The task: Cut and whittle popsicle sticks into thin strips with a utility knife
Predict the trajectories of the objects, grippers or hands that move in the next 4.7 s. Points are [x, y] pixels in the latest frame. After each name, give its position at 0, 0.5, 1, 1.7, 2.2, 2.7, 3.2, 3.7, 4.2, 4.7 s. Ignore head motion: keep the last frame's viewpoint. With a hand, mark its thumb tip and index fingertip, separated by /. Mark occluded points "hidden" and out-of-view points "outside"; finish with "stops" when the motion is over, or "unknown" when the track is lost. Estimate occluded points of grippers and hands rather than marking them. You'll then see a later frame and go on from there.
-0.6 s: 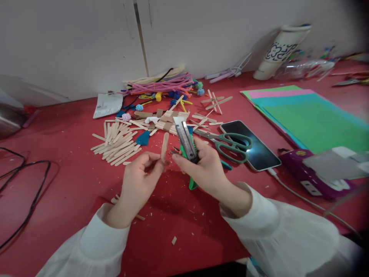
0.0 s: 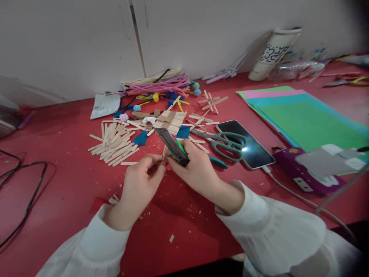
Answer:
green utility knife: [177, 152] [178, 151] [178, 152] [174, 158] [184, 148] [174, 162] [174, 163] [176, 165] [177, 167] [177, 161]
wooden popsicle stick: [165, 153] [165, 152] [166, 154] [169, 160] [162, 147] [141, 137] [144, 137] [150, 141] [146, 139] [143, 138]
left hand: [162, 164]/[164, 162] [162, 163]/[164, 161] [164, 164]/[165, 163] [167, 169]/[169, 168] [161, 162]/[162, 160] [144, 149]/[143, 150] [144, 151]/[144, 151] [148, 153]/[148, 155] [147, 152]/[147, 154] [145, 148]/[144, 148]
right hand: [171, 158]/[176, 155] [172, 159]/[178, 157] [171, 159]/[179, 158] [176, 164]/[174, 160] [178, 160]/[181, 156] [166, 166]/[170, 165] [166, 166]/[169, 166] [172, 170]/[171, 165] [162, 169]/[172, 172] [166, 165]/[174, 168]

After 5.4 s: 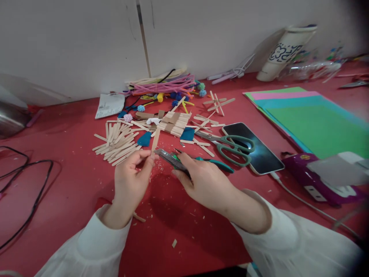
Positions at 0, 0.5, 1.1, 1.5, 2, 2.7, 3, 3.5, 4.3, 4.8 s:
green utility knife: [181, 166] [182, 168] [181, 170] [181, 168] [182, 166] [181, 171] [183, 172] [183, 172] [183, 155] [182, 156]
wooden popsicle stick: [155, 143] [154, 144] [152, 143] [151, 140] [155, 142] [154, 143] [154, 143] [155, 143] [169, 157] [171, 161]
left hand: [153, 156]/[154, 155] [154, 156]/[153, 158] [152, 156]/[151, 154] [151, 154]/[149, 153] [153, 156]/[153, 154] [154, 157]/[153, 157] [153, 156]/[152, 155] [153, 155]/[153, 153] [168, 167]/[171, 162] [170, 171]/[171, 163]
right hand: [177, 172]/[177, 166] [170, 172]/[180, 174] [168, 172]/[179, 175] [168, 172]/[180, 175] [175, 172]/[178, 169] [168, 173]/[181, 176] [168, 172]/[180, 176] [168, 173]/[178, 177] [175, 163]/[183, 167] [177, 163]/[184, 166]

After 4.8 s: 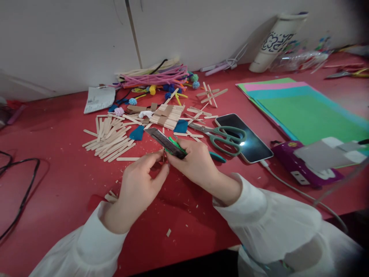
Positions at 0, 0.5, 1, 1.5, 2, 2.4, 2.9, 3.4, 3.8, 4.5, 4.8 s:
green utility knife: [174, 148] [174, 149] [176, 145] [174, 148] [173, 150] [191, 133] [183, 140] [173, 150] [173, 152] [172, 157] [172, 159]
wooden popsicle stick: [164, 154] [165, 154] [161, 148] [163, 153] [165, 154] [163, 143] [162, 144] [162, 152] [165, 156] [138, 132] [139, 132]
left hand: [163, 164]/[164, 156] [159, 164]/[164, 158] [158, 161]/[161, 155] [161, 163]/[163, 163] [163, 164]/[165, 162] [159, 158]/[159, 158] [162, 157]/[163, 161] [160, 161]/[163, 161] [163, 164]/[166, 163] [141, 144]/[142, 145] [141, 146]/[141, 145]
right hand: [170, 155]/[176, 158] [171, 157]/[177, 159] [169, 154]/[171, 156] [169, 156]/[179, 160] [172, 158]/[178, 161] [176, 138]/[182, 143] [169, 146]/[177, 150] [168, 158]/[176, 161] [172, 160]/[178, 161] [165, 161]/[167, 162] [165, 162]/[166, 162]

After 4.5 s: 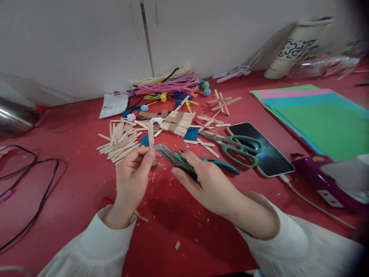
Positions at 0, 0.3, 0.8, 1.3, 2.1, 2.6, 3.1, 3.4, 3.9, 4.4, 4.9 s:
green utility knife: [183, 166] [183, 167] [184, 169] [185, 169] [184, 166] [183, 168] [186, 173] [186, 174] [184, 177] [189, 154] [186, 158]
wooden popsicle stick: [151, 139] [152, 140] [158, 143] [156, 142] [156, 140] [158, 143] [156, 143] [155, 143] [158, 143] [169, 151] [173, 159]
left hand: [154, 151]/[154, 152] [153, 153]/[153, 152] [155, 155]/[159, 157] [154, 154]/[156, 157] [153, 152]/[156, 153] [155, 155]/[158, 158] [154, 155]/[155, 158] [153, 154]/[156, 156] [153, 155]/[156, 156] [169, 163]/[170, 161] [172, 169]/[174, 164]
right hand: [176, 170]/[178, 170] [176, 171]/[177, 170] [179, 173]/[178, 167] [172, 171]/[182, 177] [174, 170]/[182, 174] [176, 172]/[176, 171] [171, 170]/[180, 176] [170, 168]/[179, 175] [171, 169]/[177, 176] [180, 161]/[182, 164] [179, 161]/[188, 168]

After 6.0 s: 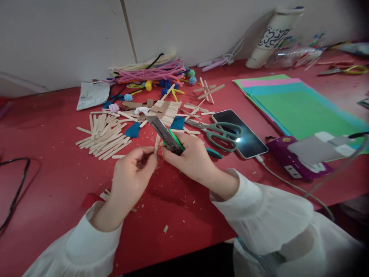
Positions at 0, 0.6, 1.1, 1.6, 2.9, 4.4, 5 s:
green utility knife: [171, 141] [169, 148] [206, 113] [170, 140] [166, 158] stops
wooden popsicle stick: [157, 144] [160, 152] [150, 138] [133, 135] [132, 133] [136, 133] [137, 133]
left hand: [156, 156]/[156, 153] [161, 160]/[163, 157] [158, 152]/[154, 154] [154, 151]/[147, 155] [139, 145]/[140, 147] [141, 146]/[141, 138] [142, 146]/[142, 139]
right hand: [165, 151]/[169, 152] [166, 154]/[175, 157] [189, 114]/[191, 116] [152, 151]/[160, 144] [164, 163]/[149, 139] stops

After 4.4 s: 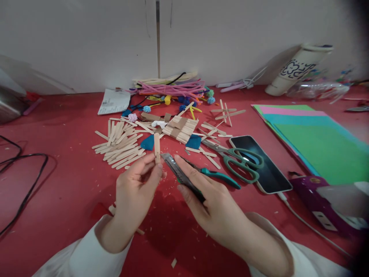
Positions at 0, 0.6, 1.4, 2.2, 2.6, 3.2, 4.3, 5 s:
green utility knife: [186, 181] [187, 182] hidden [187, 179] [189, 182] [190, 185] [209, 162] [228, 164]
wooden popsicle stick: [157, 150] [158, 150] [159, 151] [159, 150] [162, 153] [160, 153] [170, 173] [172, 192]
left hand: [162, 165]/[161, 155] [162, 164]/[162, 156] [157, 165]/[158, 158] [159, 161]/[159, 157] [158, 166]/[159, 159] [157, 166]/[159, 160] [159, 173]/[166, 175] [164, 195]/[164, 199]

